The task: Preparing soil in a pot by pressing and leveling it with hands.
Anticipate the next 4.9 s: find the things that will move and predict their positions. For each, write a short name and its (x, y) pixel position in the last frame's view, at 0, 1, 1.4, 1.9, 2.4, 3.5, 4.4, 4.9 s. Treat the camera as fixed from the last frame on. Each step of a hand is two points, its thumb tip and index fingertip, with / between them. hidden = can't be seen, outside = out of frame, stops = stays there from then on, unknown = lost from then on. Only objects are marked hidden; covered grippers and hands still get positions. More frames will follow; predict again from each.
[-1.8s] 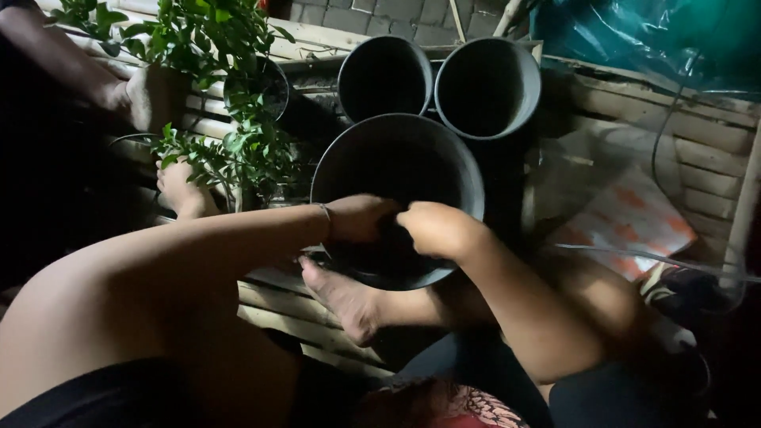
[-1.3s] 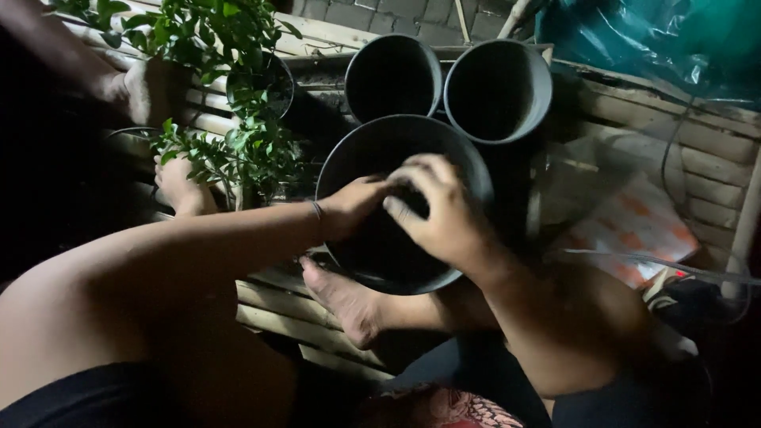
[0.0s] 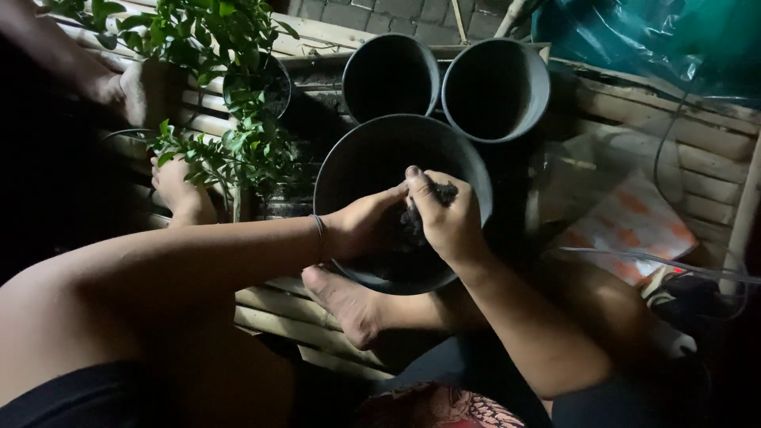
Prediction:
dark potting soil: (414, 219) (410, 203) (407, 192) (400, 232) (401, 212) (415, 210) (395, 210) (398, 235)
left hand: (421, 179)/(437, 197) (405, 207)/(407, 179) (391, 175)/(396, 162) (395, 251)/(400, 217) (411, 191)/(397, 199) (416, 174)/(424, 189) (392, 220)/(392, 191) (386, 253)/(389, 231)
right hand: (410, 167)/(410, 204) (409, 156)/(399, 148) (413, 192)/(396, 165) (419, 259)/(412, 233) (413, 229)/(403, 213) (419, 150)/(413, 193) (414, 219)/(405, 182) (421, 253)/(417, 238)

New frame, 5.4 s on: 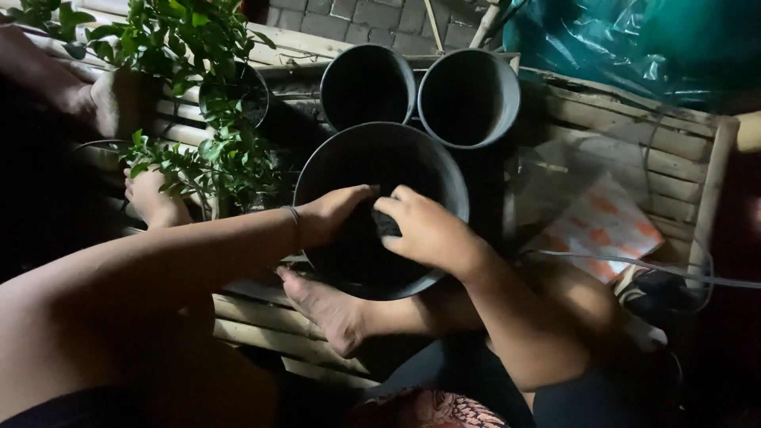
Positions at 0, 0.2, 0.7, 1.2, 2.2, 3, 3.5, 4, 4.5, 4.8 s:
dark potting soil: (380, 218) (379, 216) (397, 216) (402, 220) (378, 200) (382, 244) (381, 208) (395, 218) (399, 224) (378, 225)
left hand: (384, 190)/(383, 205) (386, 179)/(398, 197) (402, 194)/(410, 176) (387, 188)/(388, 195) (375, 207)/(380, 161) (374, 264)/(365, 253) (388, 180)/(396, 199) (404, 202)/(403, 182) (386, 191)/(402, 215) (395, 206)/(407, 224)
right hand: (387, 242)/(378, 216) (368, 223)/(366, 197) (386, 152)/(376, 170) (396, 160)/(401, 203) (396, 216)/(386, 184) (409, 256)/(400, 243) (372, 223)/(367, 182) (405, 164)/(377, 174) (394, 162)/(398, 211) (348, 215)/(364, 224)

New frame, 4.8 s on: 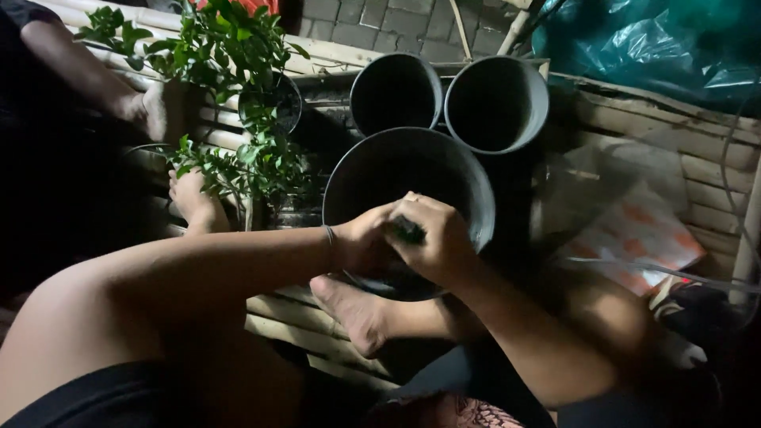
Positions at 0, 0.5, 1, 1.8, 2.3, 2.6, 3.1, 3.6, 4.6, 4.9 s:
dark potting soil: (404, 232) (398, 226) (403, 249) (409, 208) (415, 220) (424, 212) (419, 224) (403, 230) (406, 246) (405, 245)
left hand: (421, 214)/(432, 231) (389, 249)/(391, 208) (386, 259)/(387, 242) (411, 188)/(413, 197) (431, 190)/(429, 186) (421, 190)/(430, 172) (423, 199)/(436, 219) (412, 190)/(430, 222) (403, 240)/(405, 247) (423, 227)/(419, 252)
right hand: (375, 221)/(391, 230) (410, 228)/(409, 199) (416, 282)/(418, 242) (397, 231)/(401, 196) (425, 176)/(420, 175) (423, 162)/(407, 177) (417, 170)/(424, 218) (384, 222)/(393, 223) (428, 268)/(432, 261) (423, 267)/(440, 266)

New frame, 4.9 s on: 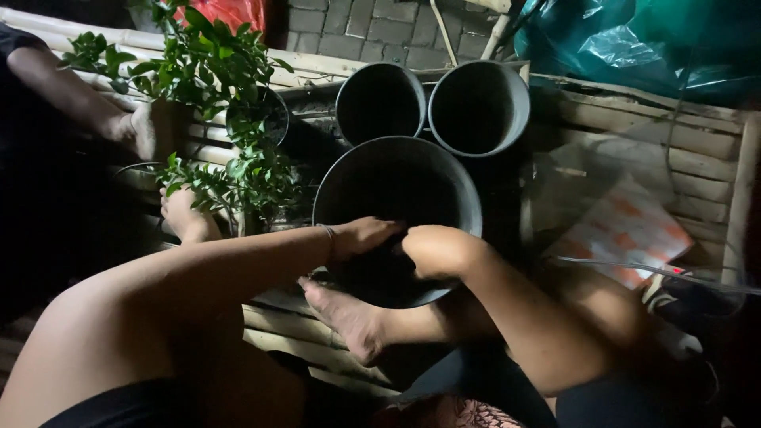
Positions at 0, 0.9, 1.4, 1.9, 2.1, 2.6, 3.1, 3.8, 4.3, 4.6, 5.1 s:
dark potting soil: (395, 247) (409, 231) (409, 225) (400, 226) (407, 224) (410, 218) (391, 225) (395, 247) (392, 225) (400, 223) (401, 223)
left hand: (411, 228)/(409, 253) (418, 202)/(421, 197) (390, 186)/(395, 190) (399, 193)/(430, 227) (412, 189)/(429, 208) (408, 195)/(414, 185) (385, 224)/(385, 193) (395, 251)/(404, 243) (398, 184)/(409, 207) (415, 201)/(416, 192) (393, 184)/(397, 173)
right hand: (414, 267)/(430, 266) (411, 175)/(383, 183) (409, 171)/(405, 209) (380, 209)/(387, 228) (394, 197)/(394, 204) (411, 161)/(396, 179) (406, 239)/(396, 202) (417, 269)/(414, 258) (388, 243)/(379, 199) (401, 180)/(395, 176) (388, 165)/(393, 180)

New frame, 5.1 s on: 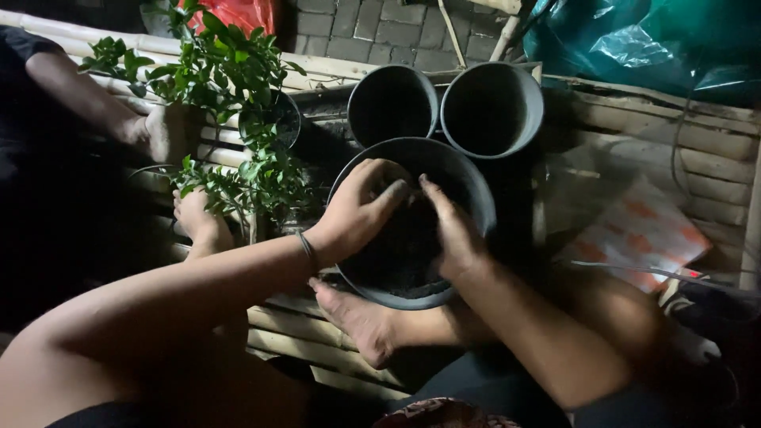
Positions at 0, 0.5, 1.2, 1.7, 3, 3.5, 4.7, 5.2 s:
dark potting soil: (413, 226) (417, 224) (415, 211) (406, 245) (416, 224) (430, 218) (404, 208) (407, 245)
left hand: (405, 187)/(409, 176) (419, 188)/(437, 211) (418, 201)/(419, 195) (384, 269)/(397, 249) (415, 249)/(429, 209) (416, 187)/(420, 179) (395, 213)/(400, 173) (409, 272)/(393, 264)
right hand: (400, 168)/(404, 183) (406, 182)/(413, 220) (410, 191)/(409, 191) (419, 264)/(416, 226) (415, 178)/(399, 193) (432, 166)/(433, 204) (413, 224)/(415, 193) (426, 273)/(419, 249)

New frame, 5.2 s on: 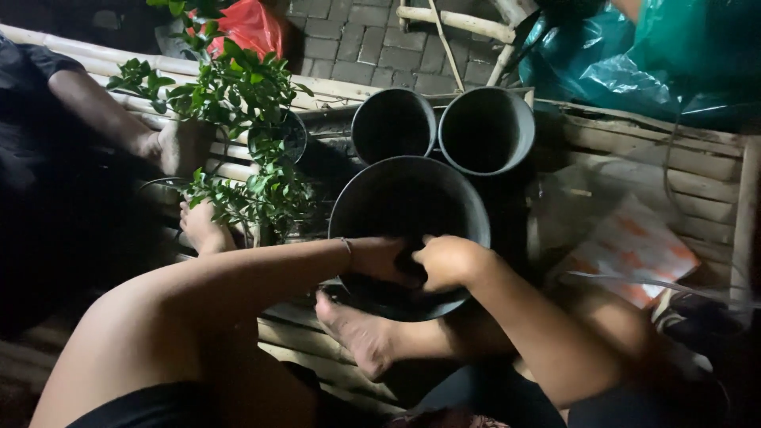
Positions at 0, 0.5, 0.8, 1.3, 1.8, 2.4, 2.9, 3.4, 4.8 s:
dark potting soil: (410, 259) (408, 245) (399, 233) (412, 232) (414, 230) (403, 252) (405, 264) (406, 240) (414, 242)
left hand: (412, 286)/(397, 277) (396, 258)/(403, 241) (406, 190)/(420, 217) (421, 229)/(412, 196) (406, 203)/(409, 216) (386, 263)/(398, 236) (383, 274)/(384, 269) (410, 218)/(410, 239) (410, 215)/(429, 242)
right hand: (429, 286)/(422, 264) (416, 260)/(409, 240) (396, 252)/(385, 209) (423, 193)/(409, 202) (411, 239)/(405, 208) (417, 274)/(406, 227) (426, 274)/(426, 276) (395, 254)/(397, 225) (396, 222)/(398, 239)

